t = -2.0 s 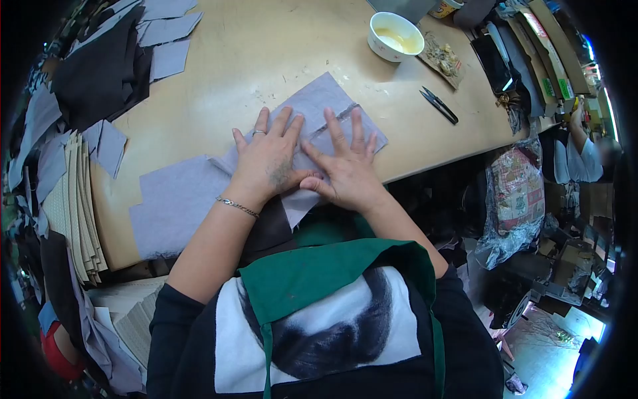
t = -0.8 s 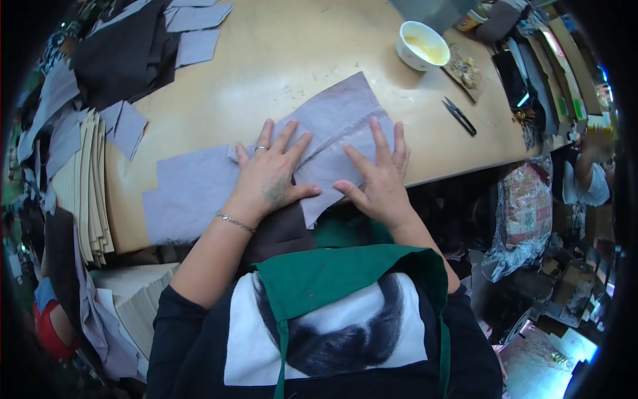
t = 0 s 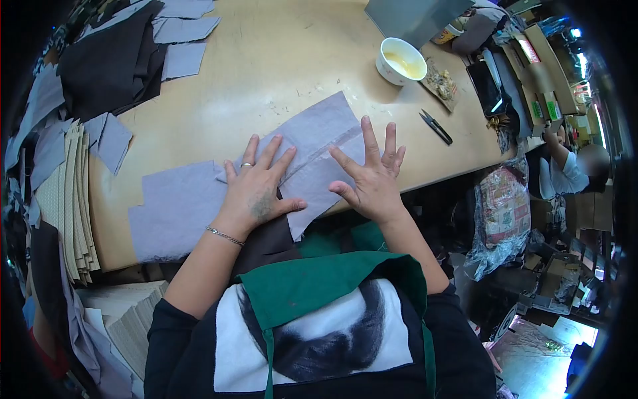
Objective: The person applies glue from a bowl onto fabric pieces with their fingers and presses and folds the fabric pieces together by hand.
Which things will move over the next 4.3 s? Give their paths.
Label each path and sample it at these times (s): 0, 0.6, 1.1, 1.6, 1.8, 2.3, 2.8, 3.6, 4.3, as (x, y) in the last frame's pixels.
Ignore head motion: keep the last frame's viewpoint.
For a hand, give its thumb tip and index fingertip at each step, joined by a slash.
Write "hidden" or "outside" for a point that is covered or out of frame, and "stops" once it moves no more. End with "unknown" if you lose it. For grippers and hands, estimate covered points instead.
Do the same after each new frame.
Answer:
lavender and dark brown sewn fabric piece: (281, 183) (278, 187) (278, 187) (278, 187) (278, 187) (278, 187) (278, 187) (276, 189) (271, 203)
right hand: (323, 192)/(335, 153) (445, 93)/(470, 88) (437, 94)/(445, 93) (435, 95)/(448, 94) (436, 93)/(451, 89) (392, 54)/(397, 61) (396, 41)/(406, 60) (302, 199)/(290, 185) (315, 192)/(302, 179)

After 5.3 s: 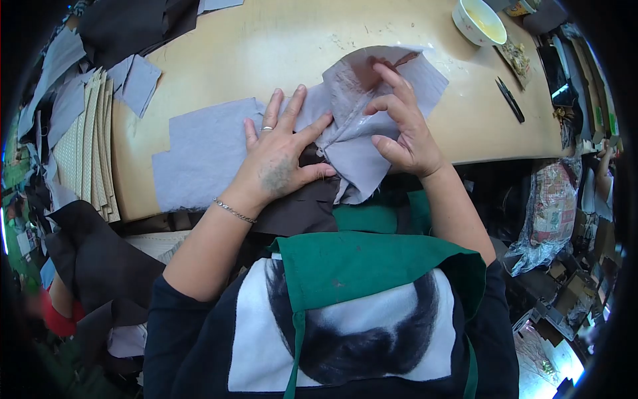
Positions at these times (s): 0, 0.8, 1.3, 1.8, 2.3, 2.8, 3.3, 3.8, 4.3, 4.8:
lavender and dark brown sewn fabric piece: (323, 150) (320, 149) (321, 146) (319, 144) (320, 146) (323, 147) (323, 142) (322, 143) (322, 148) (312, 139)
right hand: (378, 141)/(370, 113) (357, 166)/(346, 143) (342, 175)/(335, 153) (349, 162)/(342, 136) (337, 178)/(334, 153) (366, 144)/(375, 112) (355, 164)/(355, 127) (386, 129)/(394, 96) (432, 111)/(456, 84) (418, 87)/(469, 70)

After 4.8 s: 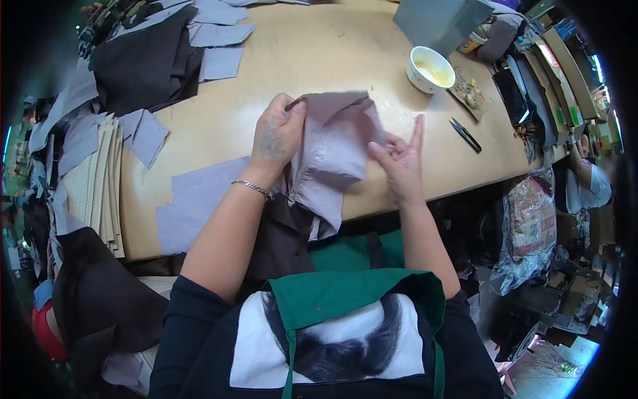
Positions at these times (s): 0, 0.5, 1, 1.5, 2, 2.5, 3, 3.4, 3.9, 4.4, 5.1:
lavender and dark brown sewn fabric piece: (293, 195) (266, 190) (290, 187) (294, 194) (283, 205) stops
left hand: (304, 101)/(298, 113) (235, 97)/(244, 114) (277, 103)/(269, 120) (323, 179)/(303, 140) (311, 220)/(303, 157) (309, 218)/(304, 158) unknown
right hand: (373, 144)/(419, 120) (314, 132)/(361, 97) (333, 138)/(374, 94) (364, 155)/(361, 118) (321, 189)/(310, 168) (327, 196)/(322, 185) (339, 194)/(331, 170) (337, 188)/(339, 165) (339, 186)/(335, 161) (358, 171)/(373, 141) (330, 195)/(318, 172)

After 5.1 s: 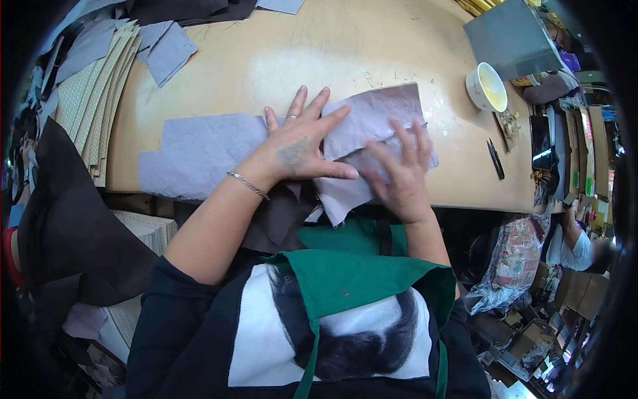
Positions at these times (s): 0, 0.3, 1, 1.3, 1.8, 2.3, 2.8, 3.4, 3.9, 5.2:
lavender and dark brown sewn fabric piece: (317, 168) (305, 173) (274, 98) (309, 118) (255, 118) (279, 141) (276, 156) (291, 135) (90, 19) hidden
lavender and dark brown sewn fabric piece: (174, 7) (174, 7) (174, 7) (174, 7) (174, 7) (174, 7) (174, 7) (174, 7) hidden outside
left hand: (346, 182)/(343, 113) (309, 218)/(307, 144) outside (285, 220)/(306, 141) (175, 67)/(171, 42) (227, 244)/(231, 228) (229, 264)/(223, 236) (262, 94)/(233, 114) unknown
right hand: (366, 172)/(366, 143) (406, 155)/(432, 118) (445, 4)/outside (428, 90)/(465, 76) (430, 92)/(461, 79) (430, 91)/(457, 78) (431, 91)/(457, 78) (431, 95)/(447, 83) (431, 98)/(455, 83) (424, 96)/(446, 79)

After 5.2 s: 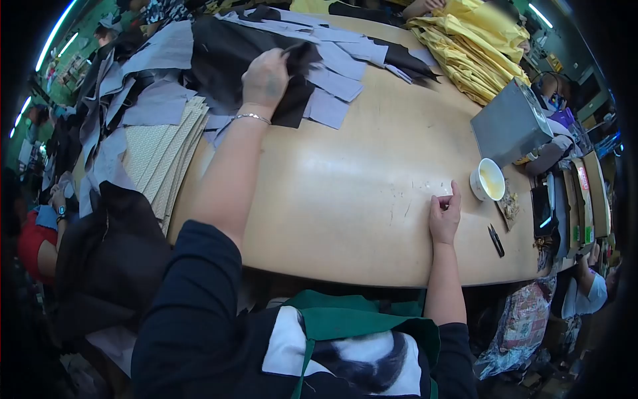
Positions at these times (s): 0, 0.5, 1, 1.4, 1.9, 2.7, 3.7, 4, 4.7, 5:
lavender and dark brown sewn fabric piece: (229, 65) (352, 238) (369, 268) (373, 266) (365, 288) (374, 298) (239, 347) (372, 239) (371, 239) (381, 235)
left hand: (286, 56)/(282, 59) (374, 260)/(377, 228) (351, 290)/(351, 263) (401, 260)/(409, 241) (374, 278)/(385, 278) (373, 291)/(377, 287) (138, 365)/(138, 348) (324, 186)/(314, 179) (365, 263)/(364, 248) (375, 253)/(383, 216)
right hand: (434, 199)/(453, 182) (454, 195)/(463, 185) (420, 301)/(445, 277) (416, 258)/(431, 231) (428, 275)/(444, 260) (440, 313)/(468, 301) (344, 323)/(346, 296) (448, 235)/(463, 214) (445, 220)/(464, 196) (446, 220)/(462, 199)

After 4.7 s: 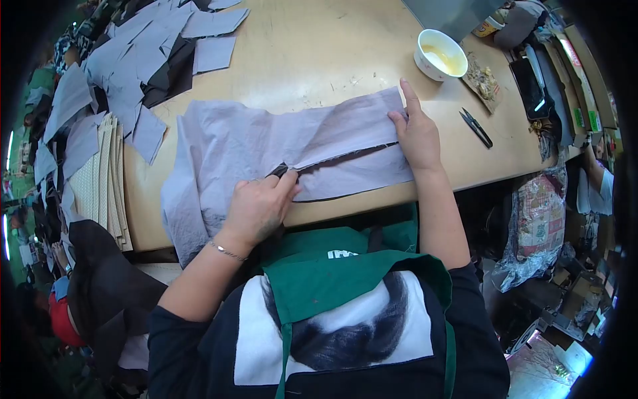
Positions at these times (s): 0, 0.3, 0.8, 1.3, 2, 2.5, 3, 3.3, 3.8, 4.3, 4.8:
lavender and dark brown sewn fabric piece: (284, 172) (291, 164) (288, 172) (300, 183) (298, 177) (293, 169) (297, 169) (280, 182) stops
left hand: (295, 200)/(289, 182) (308, 183)/(302, 137) (280, 194)/(301, 147) (296, 191)/(307, 187) (298, 209)/(292, 194) (303, 218)/(296, 217) (320, 195)/(314, 142) (309, 206)/(285, 148) unknown
right hand: (391, 116)/(404, 80) (381, 116)/(386, 83) (328, 219)/(303, 208) (341, 202)/(327, 173) (319, 141)/(305, 102) (307, 127)/(288, 101) (359, 165)/(342, 132) (408, 141)/(401, 110) (432, 79)/(447, 58) (441, 96)/(436, 67) (443, 94)/(457, 75)

